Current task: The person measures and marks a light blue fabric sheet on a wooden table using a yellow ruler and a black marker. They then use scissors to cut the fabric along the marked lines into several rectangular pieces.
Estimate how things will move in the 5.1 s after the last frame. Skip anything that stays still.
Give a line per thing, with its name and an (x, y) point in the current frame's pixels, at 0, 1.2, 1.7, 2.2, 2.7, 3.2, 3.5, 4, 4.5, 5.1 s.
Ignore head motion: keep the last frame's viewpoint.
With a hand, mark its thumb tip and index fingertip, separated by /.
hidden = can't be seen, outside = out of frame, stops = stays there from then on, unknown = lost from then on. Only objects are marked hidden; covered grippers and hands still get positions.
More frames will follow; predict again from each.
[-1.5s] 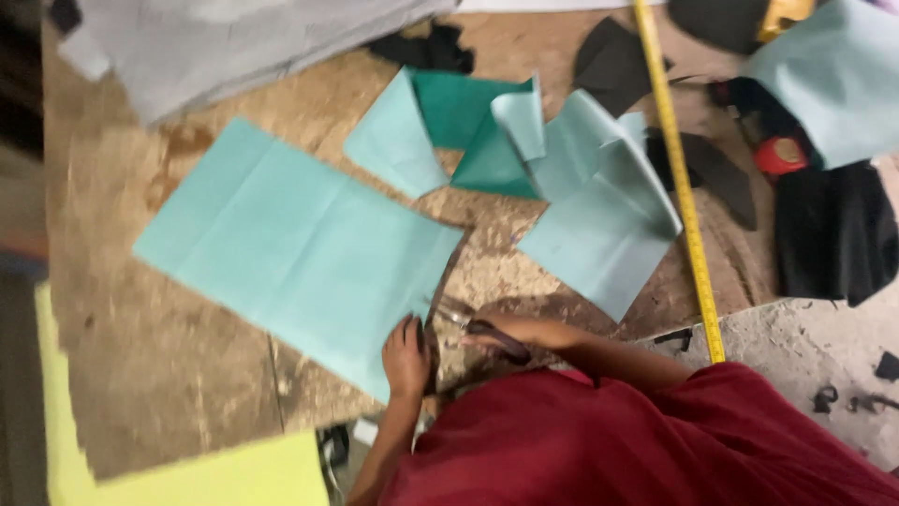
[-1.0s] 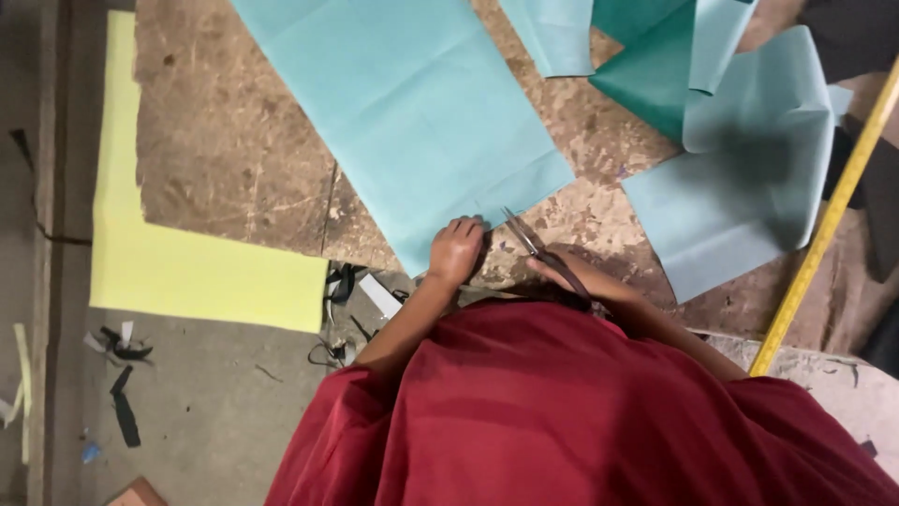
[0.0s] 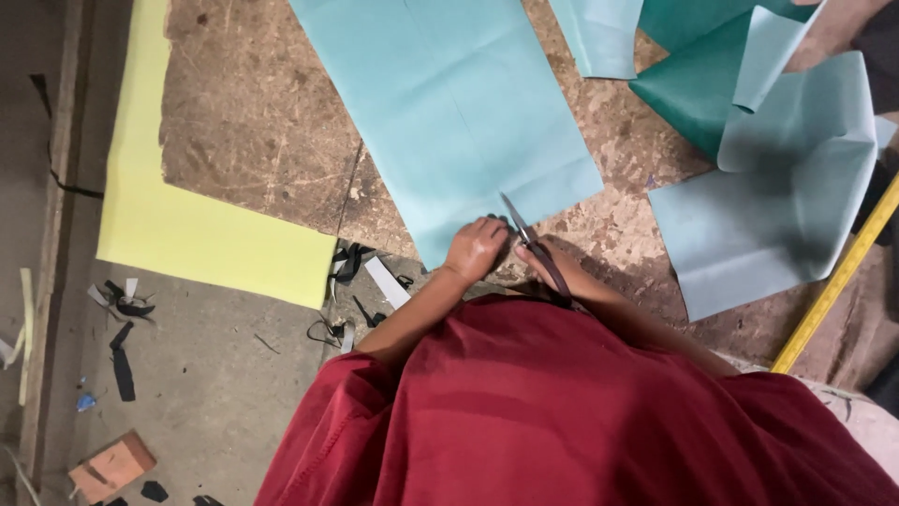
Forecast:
large scissors with dark handles: (534, 247) (502, 214) (490, 185) (479, 169) (472, 139) (438, 74) (410, 29) outside outside (637, 154)
light blue fabric strip with green backing: (410, 126) (406, 141) (412, 152) (416, 150) (418, 147) (418, 147) (418, 147) (418, 147) (418, 147) (397, 136)
light blue fabric strip with green backing: (500, 91) (495, 107) (494, 112) (498, 109) (495, 76) stops
left hand: (505, 232)/(504, 235) (494, 281)/(495, 279) (493, 294)/(497, 294) (510, 263)/(505, 258) (511, 262)/(523, 247) (511, 264)/(525, 246) (514, 262)/(529, 246) (513, 252)/(524, 239) (507, 253)/(532, 241) (502, 254)/(496, 250)
right hand: (512, 247)/(523, 251) (486, 200)/(504, 220) (470, 171)/(488, 192) (461, 152)/(479, 179) (458, 129)/(473, 146) (425, 66)/(445, 89) (395, 21)/(422, 53) outside/(388, 17) outside (624, 162)/(640, 148)

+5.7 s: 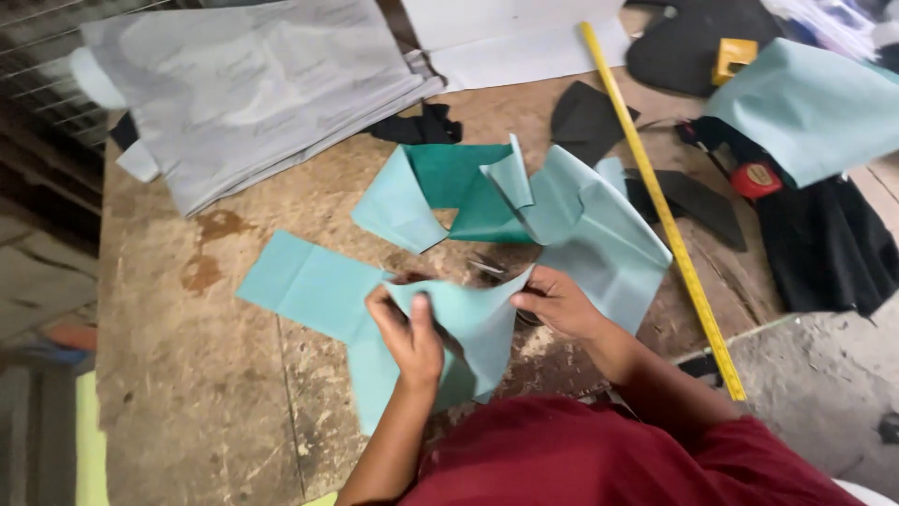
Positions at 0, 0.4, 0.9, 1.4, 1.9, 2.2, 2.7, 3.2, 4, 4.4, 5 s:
large scissors with dark handles: (503, 275) (503, 275) (503, 275) (503, 275) (503, 275) (503, 275) (519, 281) (480, 304) (424, 361) (503, 301) (504, 314)
light blue fabric strip with green backing: (457, 326) (469, 315) (479, 324) (475, 337) (464, 343) (454, 361) (447, 364) (433, 377) (430, 387) (414, 374) (446, 360)
left hand: (422, 298)/(399, 288) (431, 312)/(433, 271) (465, 304)/(453, 299) (455, 311)/(449, 307) (413, 315)/(416, 305) (401, 314)/(408, 309) (396, 318)/(395, 313) (405, 339)/(404, 334) (397, 351)/(398, 346) (304, 368)/(321, 368) (353, 474)/(367, 457)
right hand: (505, 304)/(497, 286) (470, 296)/(480, 293) (485, 287)/(492, 275) (471, 294)/(480, 294) (471, 315)/(485, 321) (458, 349)/(466, 341) (546, 300)/(544, 281) (488, 329)/(481, 299) (461, 377)/(451, 331) (509, 304)/(525, 282) (492, 269)/(494, 265)

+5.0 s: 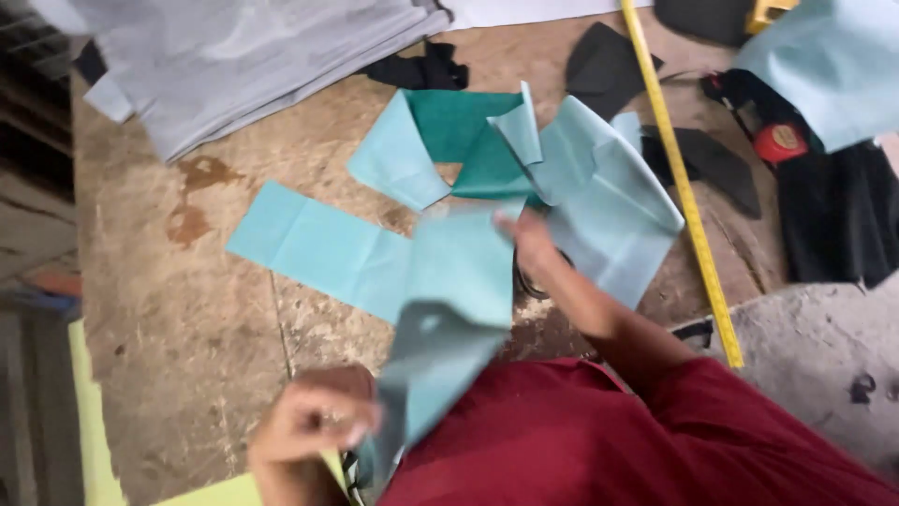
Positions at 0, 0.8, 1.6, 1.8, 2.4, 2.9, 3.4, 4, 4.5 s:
large scissors with dark handles: (531, 278) (531, 278) (531, 278) (531, 278) (531, 278) (534, 245) (520, 274) (478, 307) (514, 250)
light blue fabric strip with green backing: (447, 316) (416, 276) (410, 297) (409, 300) (424, 291) (422, 285) (421, 289) (390, 310) (82, 295)
left hand: (356, 432)/(370, 415) (421, 290)/(388, 254) (419, 290)/(403, 287) (416, 299)/(392, 287) (369, 295)/(375, 291) (432, 291)/(428, 285) (442, 292)/(440, 284) (421, 306)/(419, 299) (8, 311)/(1, 304)
right hand: (496, 224)/(498, 221) (421, 288)/(415, 278) (428, 266)/(432, 265) (430, 268)/(434, 266) (445, 313)/(443, 316) (543, 284)/(552, 252) (517, 313)/(514, 281) (480, 327)/(478, 289) (516, 269)/(518, 245)

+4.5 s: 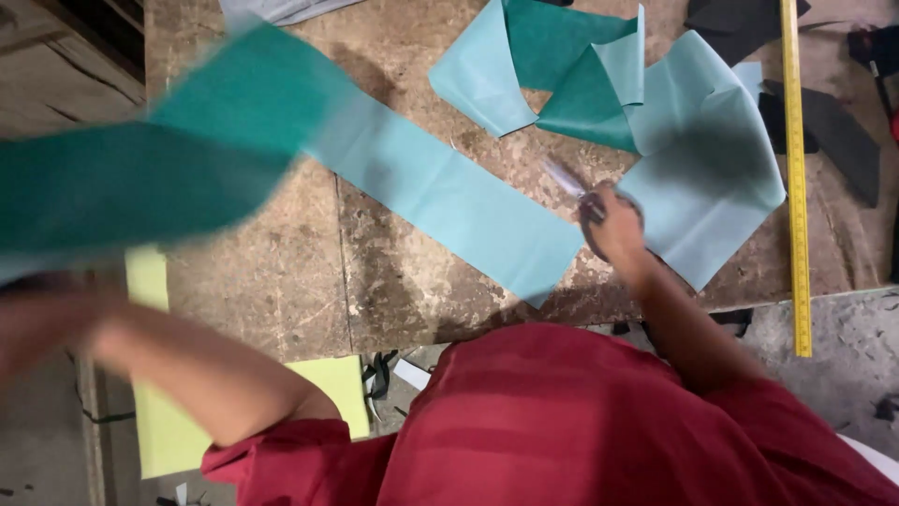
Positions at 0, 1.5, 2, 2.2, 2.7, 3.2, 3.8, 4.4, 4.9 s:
large scissors with dark handles: (590, 201) (660, 119) (652, 171) (649, 195) (657, 202) (658, 206) (574, 246) (571, 226) (688, 86)
light blue fabric strip with green backing: (169, 162) (263, 165) stops
light blue fabric strip with green backing: (428, 186) (539, 197) (566, 177) (543, 238) (541, 248) (545, 254) (496, 273) (518, 287) (553, 148)
left hand: (86, 169)/(78, 160) (493, 181)/(474, 141) (558, 223)/(561, 174) (561, 213)/(536, 155) (546, 197)/(535, 181) (496, 211)/(493, 194) (503, 226)/(502, 222) (503, 276)/(508, 272) (504, 253)/(495, 213)
right hand: (584, 222)/(591, 196) (600, 140)/(653, 108) (561, 185)/(606, 149) (567, 217)/(604, 170) (583, 204)/(620, 172) (590, 206)/(625, 180) (554, 263)/(567, 211) (546, 220)/(556, 237) (634, 99)/(651, 87)

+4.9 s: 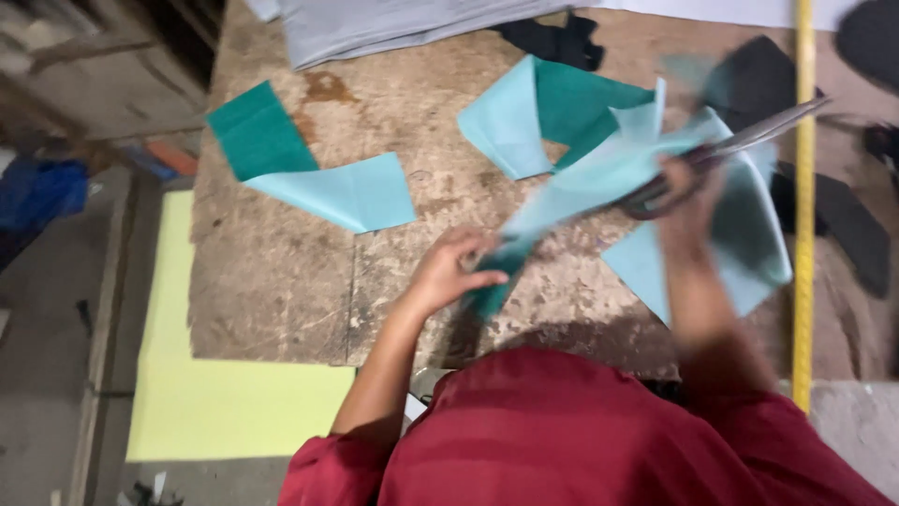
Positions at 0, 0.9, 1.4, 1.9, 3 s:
large scissors with dark handles: (702, 157) (608, 204) (561, 238) (590, 230) (600, 241)
light blue fabric strip with green backing: (569, 197) (507, 234) (492, 277) (492, 281) (475, 283)
left hand: (510, 286)/(506, 248) (481, 234)/(402, 176) (481, 249)/(468, 227) (480, 254)/(466, 230) (437, 249)/(431, 238)
right hand: (654, 163)/(671, 154) (534, 237)/(576, 187) (500, 263)/(532, 222) (521, 253)/(560, 224) (516, 257)/(564, 234)

